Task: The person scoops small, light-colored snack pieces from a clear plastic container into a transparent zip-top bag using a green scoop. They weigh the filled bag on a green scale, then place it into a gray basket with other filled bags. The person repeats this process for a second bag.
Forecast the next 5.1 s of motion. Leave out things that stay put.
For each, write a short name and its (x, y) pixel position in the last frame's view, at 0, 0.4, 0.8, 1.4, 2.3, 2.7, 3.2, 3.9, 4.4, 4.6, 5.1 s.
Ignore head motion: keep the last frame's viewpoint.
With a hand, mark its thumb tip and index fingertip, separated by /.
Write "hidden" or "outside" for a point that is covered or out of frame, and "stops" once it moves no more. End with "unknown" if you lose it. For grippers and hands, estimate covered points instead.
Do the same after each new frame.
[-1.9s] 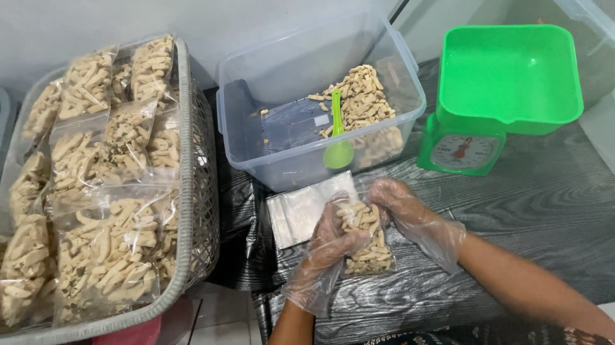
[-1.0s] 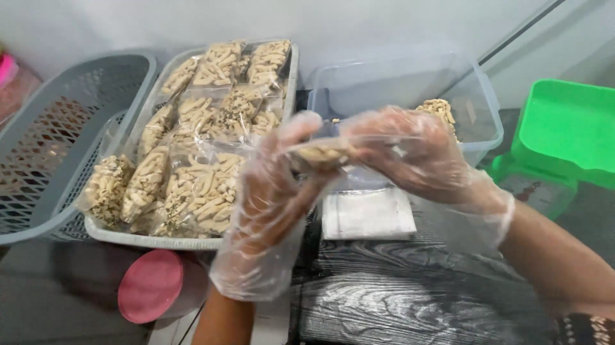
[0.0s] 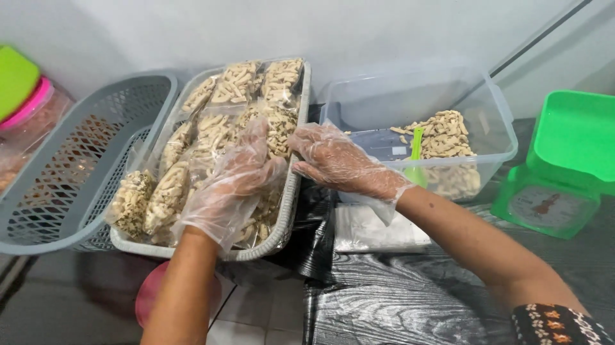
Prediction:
clear zip bag full of snack sticks: (245, 177) (239, 191) (232, 204) stops
clear zip-top bag: (380, 228) (380, 228) (380, 228) (380, 228) (393, 223) (397, 217) (406, 215) (379, 226) (393, 222) (398, 235) (399, 247)
left hand: (271, 140)/(251, 100) (282, 167)/(267, 114) (397, 254)/(403, 206) (418, 258)/(407, 198) (407, 258)/(401, 195) (409, 237)/(386, 212) (418, 246)/(419, 228) (427, 242)/(358, 158) (425, 253)/(388, 177) (436, 270)/(413, 192) (440, 274)/(422, 208)
right hand: (291, 168)/(288, 146) (366, 202)/(353, 187) (420, 214)/(412, 203) (429, 224)/(443, 214) (427, 211)/(423, 188) (438, 190)/(423, 175) (452, 189)/(438, 174) (408, 210)/(397, 193) (420, 203)/(416, 181) (422, 243)/(412, 226) (416, 259)/(419, 254)

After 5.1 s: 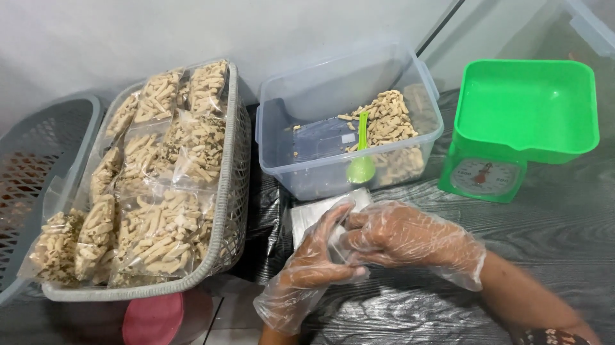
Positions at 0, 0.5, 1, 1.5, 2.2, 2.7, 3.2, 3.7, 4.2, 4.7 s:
clear zip-top bag: (341, 243) (295, 191) (303, 137) (293, 129) (298, 131) (296, 130) (296, 132) (298, 136) stops
green plastic scoop: (362, 153) (362, 153) (362, 153) (360, 148) (357, 98) (348, 109) (361, 112) (389, 132) (380, 130) (344, 79)
left hand: (365, 272)/(350, 205) (324, 200)/(289, 158) (323, 138)/(299, 93) (314, 133)/(292, 94) (317, 138)/(293, 96) (315, 138)/(291, 95) (314, 138)/(293, 96) (320, 136)/(300, 96) (324, 138)/(298, 94) (323, 137)/(293, 94)
right hand: (349, 257)/(355, 250) (381, 207)/(378, 176) (354, 121)/(372, 116) (351, 131)/(340, 129) (349, 116)/(352, 121) (345, 105)/(352, 111) (369, 104)/(368, 107) (391, 140)/(381, 139) (402, 127)/(400, 118) (366, 72)/(367, 66)

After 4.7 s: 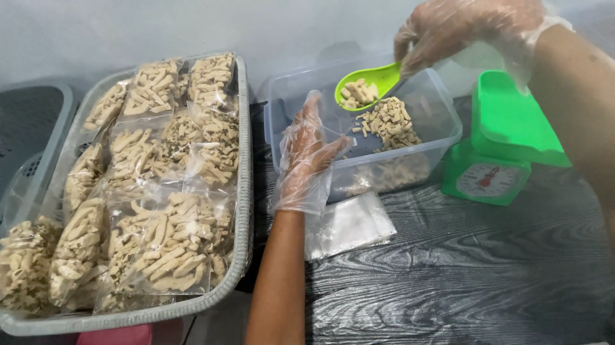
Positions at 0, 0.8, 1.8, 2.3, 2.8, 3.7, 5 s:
green plastic scoop: (381, 79) (362, 101) (393, 147) (391, 136) (393, 72) (341, 63) (385, 124)
left hand: (355, 138)/(316, 93) (347, 130)/(307, 90) (347, 130)/(306, 87) (347, 132)/(311, 89) (349, 135)/(309, 91) (346, 128)/(301, 91) (346, 129)/(311, 88)
right hand: (404, 72)/(401, 67) (382, 93)/(381, 96) (403, 141)/(394, 142) (415, 102)/(401, 107) (421, 52)/(405, 61) (372, 43)/(376, 41) (393, 112)/(388, 119)

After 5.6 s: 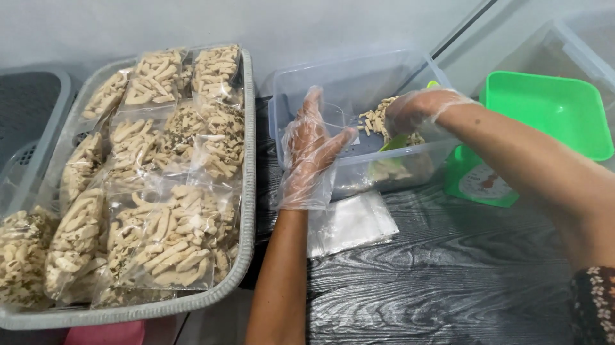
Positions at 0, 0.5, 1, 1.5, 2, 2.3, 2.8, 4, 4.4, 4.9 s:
green plastic scoop: (398, 142) (394, 123) (374, 67) (356, 55) (351, 110) (349, 135) (360, 140) (407, 138) (397, 127) (370, 74)
right hand: (392, 131)/(395, 120) (427, 103)/(408, 108) (417, 48)/(411, 58) (350, 58)/(385, 69) (363, 143)/(353, 134) (344, 148)/(345, 145) (363, 148)/(369, 146) (417, 120)/(412, 120) (412, 126)/(409, 111) (396, 74)/(410, 62)

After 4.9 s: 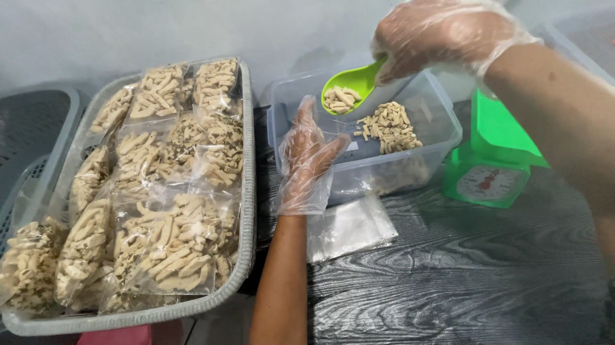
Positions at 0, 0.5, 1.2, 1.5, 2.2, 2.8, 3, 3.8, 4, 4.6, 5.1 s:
clear zip-top bag: (325, 132) (321, 134) (321, 130) (322, 131) (322, 132) (322, 132) (322, 132) (321, 134) (318, 132) (320, 128) (314, 125)
green plastic scoop: (360, 81) (335, 79) (343, 148) (386, 149) (408, 139) (403, 127) (399, 108) (342, 63) (343, 69) (347, 74) (361, 136)
right hand: (385, 81)/(399, 69) (333, 82)/(371, 91) (359, 139)/(356, 142) (385, 141)/(381, 143) (417, 121)/(409, 124) (425, 103)/(422, 109) (436, 80)/(414, 93) (344, 68)/(356, 65) (356, 72)/(354, 81) (376, 60)/(378, 75) (382, 119)/(371, 124)

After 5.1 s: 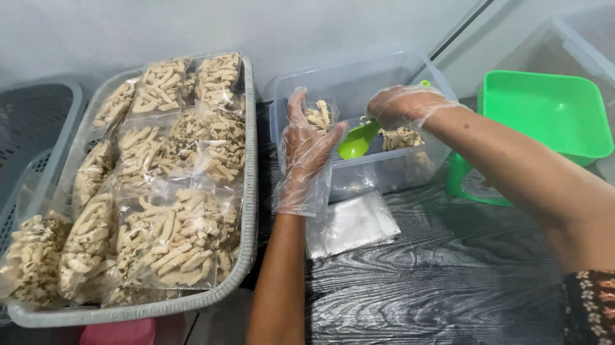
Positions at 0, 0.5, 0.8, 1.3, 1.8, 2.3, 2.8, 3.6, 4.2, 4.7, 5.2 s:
clear zip-top bag: (318, 122) (313, 117) (336, 110) (399, 188) (386, 231) (392, 241) (394, 249) (396, 253) (393, 250) (388, 251) (384, 248)
green plastic scoop: (365, 133) (366, 164) stops
left hand: (348, 122)/(304, 89) (347, 114)/(295, 82) (369, 105)/(305, 68) (436, 226)/(384, 151) (413, 250)/(389, 216) (411, 261)/(393, 223) (412, 269)/(393, 227) (412, 268)/(397, 234) (409, 267)/(396, 234) (395, 252)/(382, 226) (398, 257)/(368, 214)
right hand: (387, 117)/(375, 122) (362, 114)/(355, 99) (344, 125)/(343, 110) (423, 160)/(422, 159) (399, 219)/(396, 215) (405, 231)/(395, 220) (403, 247)/(404, 237) (404, 243)/(405, 245) (404, 212)/(399, 207) (426, 154)/(425, 137) (384, 231)/(389, 226)

